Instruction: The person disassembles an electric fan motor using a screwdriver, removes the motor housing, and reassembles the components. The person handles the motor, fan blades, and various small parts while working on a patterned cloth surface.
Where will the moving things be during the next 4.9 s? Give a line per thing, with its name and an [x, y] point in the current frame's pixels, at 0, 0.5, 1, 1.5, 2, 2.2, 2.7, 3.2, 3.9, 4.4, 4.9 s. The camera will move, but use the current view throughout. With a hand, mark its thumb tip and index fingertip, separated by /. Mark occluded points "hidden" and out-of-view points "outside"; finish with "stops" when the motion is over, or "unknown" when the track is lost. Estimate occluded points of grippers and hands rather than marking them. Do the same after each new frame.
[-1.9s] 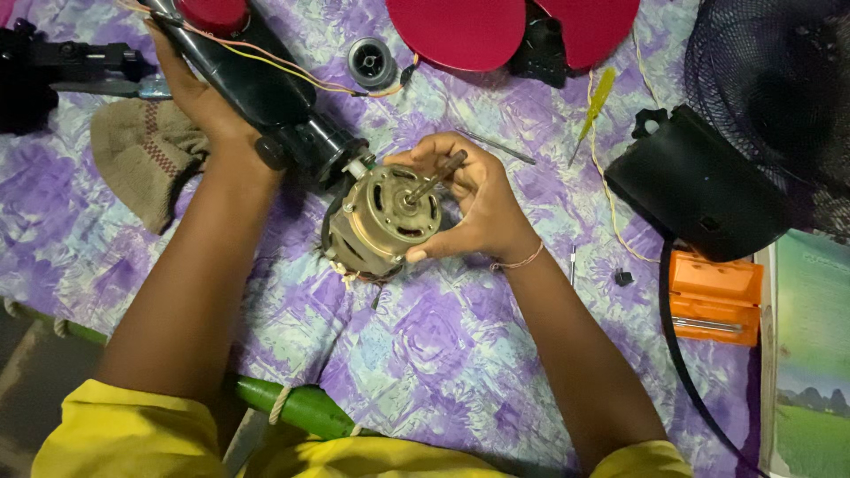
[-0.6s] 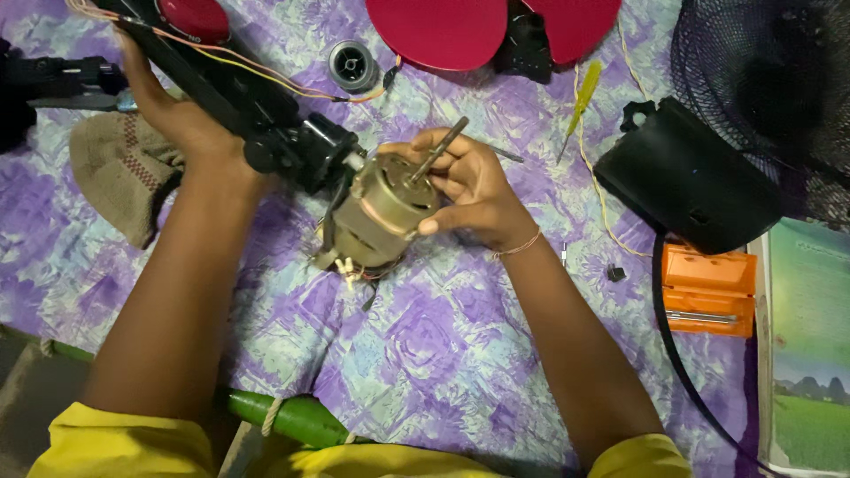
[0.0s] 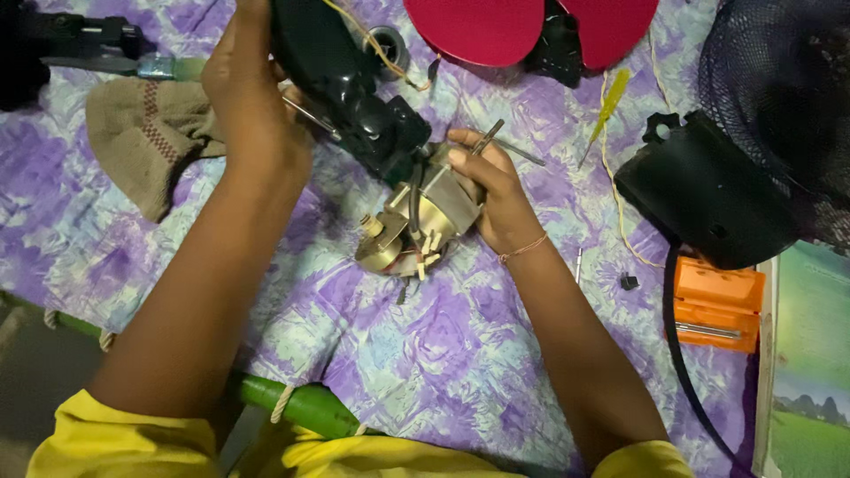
fan motor with black stand: [382, 135] [375, 155] [327, 141] [334, 131] [342, 136] [349, 136] [346, 140] [346, 147] [350, 151] [347, 150] [323, 156]
left hand: outside/[286, 11] [164, 10]/outside [204, 7]/outside [201, 7]/outside [186, 10]/outside outside/[289, 2] outside outside [140, 15]/[269, 2] outside [140, 17]/[254, 5]
right hand: [459, 155]/[451, 137] [505, 147]/[484, 143] [439, 237]/[444, 162] [433, 243]/[447, 153] [428, 224]/[447, 151] [435, 199]/[462, 145] [446, 190]/[475, 146] [457, 194]/[479, 161] [463, 188]/[480, 159] [459, 194]/[476, 164] [444, 214]/[460, 208]

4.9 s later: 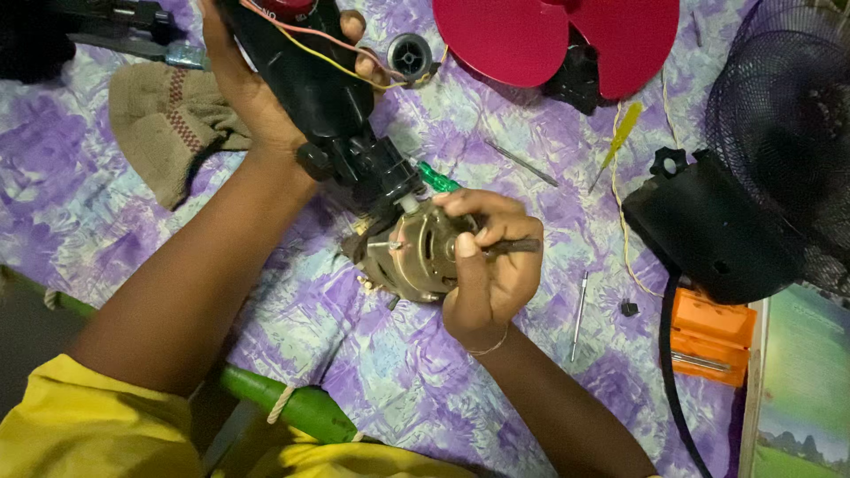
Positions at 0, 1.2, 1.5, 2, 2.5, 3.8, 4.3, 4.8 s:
fan motor with black stand: [359, 166] [368, 171] [352, 168] [402, 166] [409, 172] [423, 149] [459, 151] [611, 192]
green-handled screwdriver: [425, 171] [425, 171] [425, 171] hidden hidden hidden [616, 104] [743, 330]
left hand: [198, 12]/[308, 15] [204, 20]/[318, 20] [199, 22]/[304, 30] [299, 47]/[374, 39] [342, 83]/[390, 53] [411, 127]/[414, 62] [448, 216]/[441, 48] [589, 253]/[608, 158]
right hand: [470, 234]/[486, 230] [521, 232]/[496, 228] [497, 244]/[471, 243] [538, 161]/[505, 164] [531, 155]/[500, 161] [435, 85]/[433, 58] [654, 68]/[645, 35] [736, 351]/[753, 291]

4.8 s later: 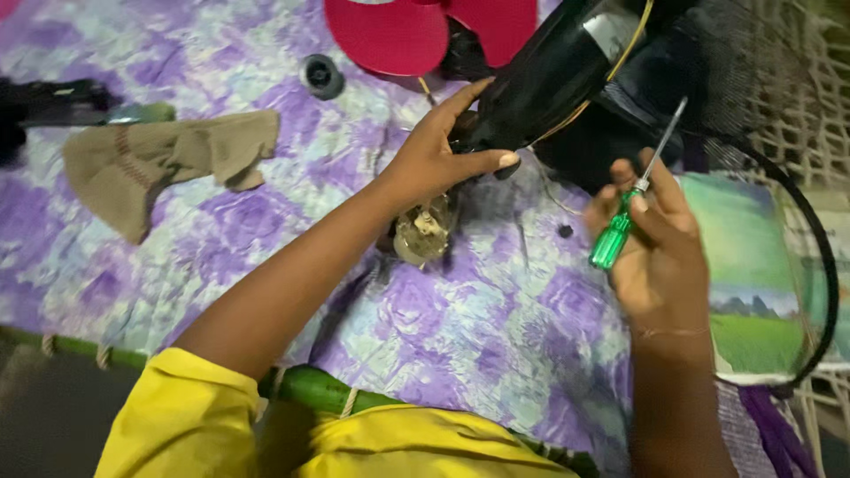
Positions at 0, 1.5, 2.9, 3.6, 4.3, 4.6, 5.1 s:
fan motor with black stand: [511, 113] [590, 223] [573, 243] stops
green-handled screwdriver: [639, 189] [588, 274] [576, 272] [572, 273] [573, 274] [567, 282] [569, 282]
left hand: [509, 165]/[503, 89] [496, 300]/[460, 189] [458, 294]/[471, 175] [460, 298]/[472, 176] [475, 294]/[475, 180] [471, 295]/[487, 187] [465, 293]/[487, 195]
right hand: [637, 205]/[640, 160] [593, 299]/[597, 267] [583, 287]/[598, 271] [582, 291]/[594, 274] [567, 287]/[584, 274] [560, 297]/[574, 280] [575, 310]/[592, 288]

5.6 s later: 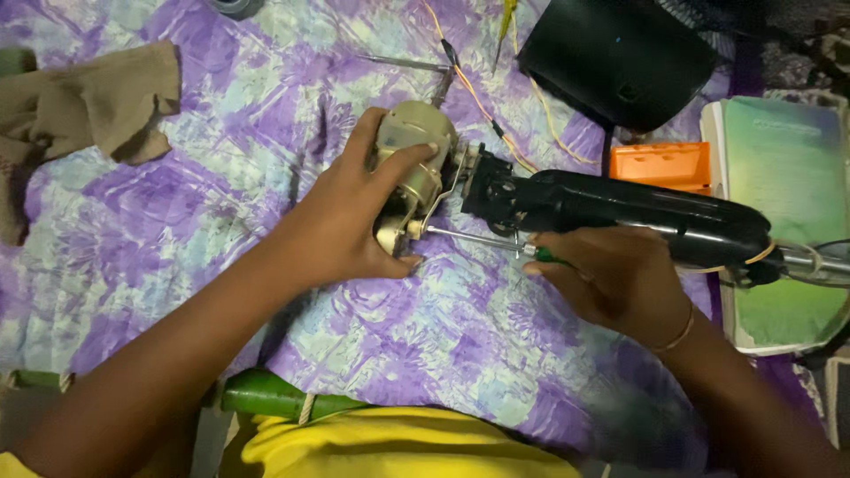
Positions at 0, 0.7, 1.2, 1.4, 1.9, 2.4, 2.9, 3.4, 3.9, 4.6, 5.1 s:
fan motor with black stand: [539, 200] [545, 200] [545, 203] [541, 200] [540, 194] [543, 180] [523, 188] [517, 196] [517, 198] [526, 180] [523, 180]
green-handled screwdriver: [529, 250] [527, 252] [526, 252] [530, 253] [530, 253] [523, 239] [499, 242] [488, 252] [484, 268] [492, 238] [492, 238]
left hand: [410, 268]/[430, 148] [419, 273]/[439, 156] [427, 280]/[438, 167] [431, 278]/[432, 165] [431, 279]/[432, 175] [422, 213]/[360, 95] [402, 175]/[358, 110] [401, 178]/[358, 102] [401, 179]/[357, 100] [403, 161]/[375, 100] [411, 150]/[360, 97]
right hand: [530, 273]/[541, 245] [535, 264]/[536, 244] [543, 284]/[532, 246] [533, 275]/[524, 255] [543, 239]/[533, 277] [522, 248]/[523, 222] [504, 273]/[502, 240] [493, 268]/[488, 274] [498, 267]/[467, 280] [498, 262]/[494, 237] [499, 261]/[494, 237]

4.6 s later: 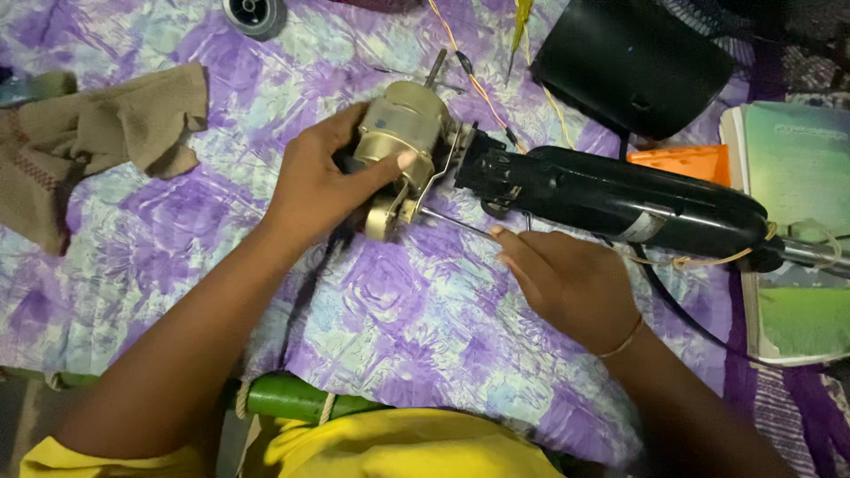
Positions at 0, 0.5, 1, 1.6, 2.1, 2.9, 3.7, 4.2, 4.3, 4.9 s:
fan motor with black stand: [531, 181] [528, 181] [529, 180] [523, 175] [518, 170] [520, 169] [523, 170] [535, 165] [536, 164] [527, 157]
green-handled screwdriver: [498, 239] [499, 239] [503, 244] [505, 230] [502, 234] [500, 231] [496, 237] [702, 174] [703, 165] [640, 170]
left hand: [409, 163]/[383, 105] [418, 153]/[369, 103] [419, 159]/[367, 101] [412, 157]/[359, 99] [413, 155]/[352, 96] [403, 221]/[334, 112] [399, 222]/[335, 116] [389, 140]/[344, 102] [395, 119]/[359, 117] [416, 118]/[359, 114]
right hand: [504, 263]/[501, 237] [505, 263]/[500, 238] [500, 264]/[501, 232] [529, 247]/[506, 231] [509, 256]/[495, 227] [498, 241]/[503, 221] [494, 259]/[488, 232] [632, 198]/[692, 163] [626, 207]/[690, 142] [602, 198]/[642, 156]

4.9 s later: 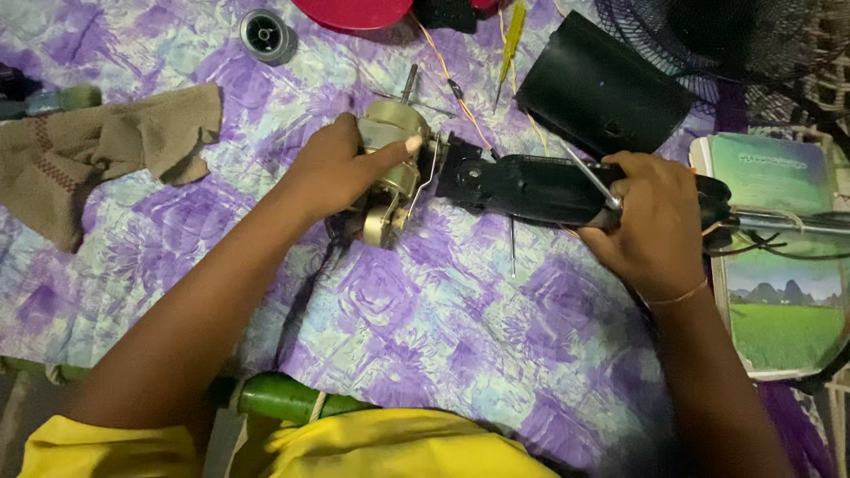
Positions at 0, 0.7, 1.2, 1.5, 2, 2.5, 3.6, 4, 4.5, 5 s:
fan motor with black stand: [511, 186] [512, 208] [509, 232] [498, 206] [508, 194] [513, 170] [510, 168] [514, 170] [511, 170] [507, 169]
green-handled screwdriver: [612, 200] [658, 261] [663, 273] [610, 246] [609, 244] [441, 199] [435, 186] [434, 188] [423, 188] [426, 187]
left hand: [412, 148]/[360, 145] [408, 149]/[370, 113] [410, 171]/[369, 92] [409, 132]/[394, 126] [385, 113]/[379, 127] [380, 101]/[391, 141] [376, 103]/[390, 141] stops
right hand: [581, 225]/[612, 187] [615, 252]/[648, 229] [590, 280]/[649, 260] [562, 264]/[601, 219] [557, 260]/[606, 222] [420, 202]/[419, 221] [405, 191]/[409, 206] [401, 192]/[404, 207] [398, 185]/[397, 213] [395, 188]/[399, 215]

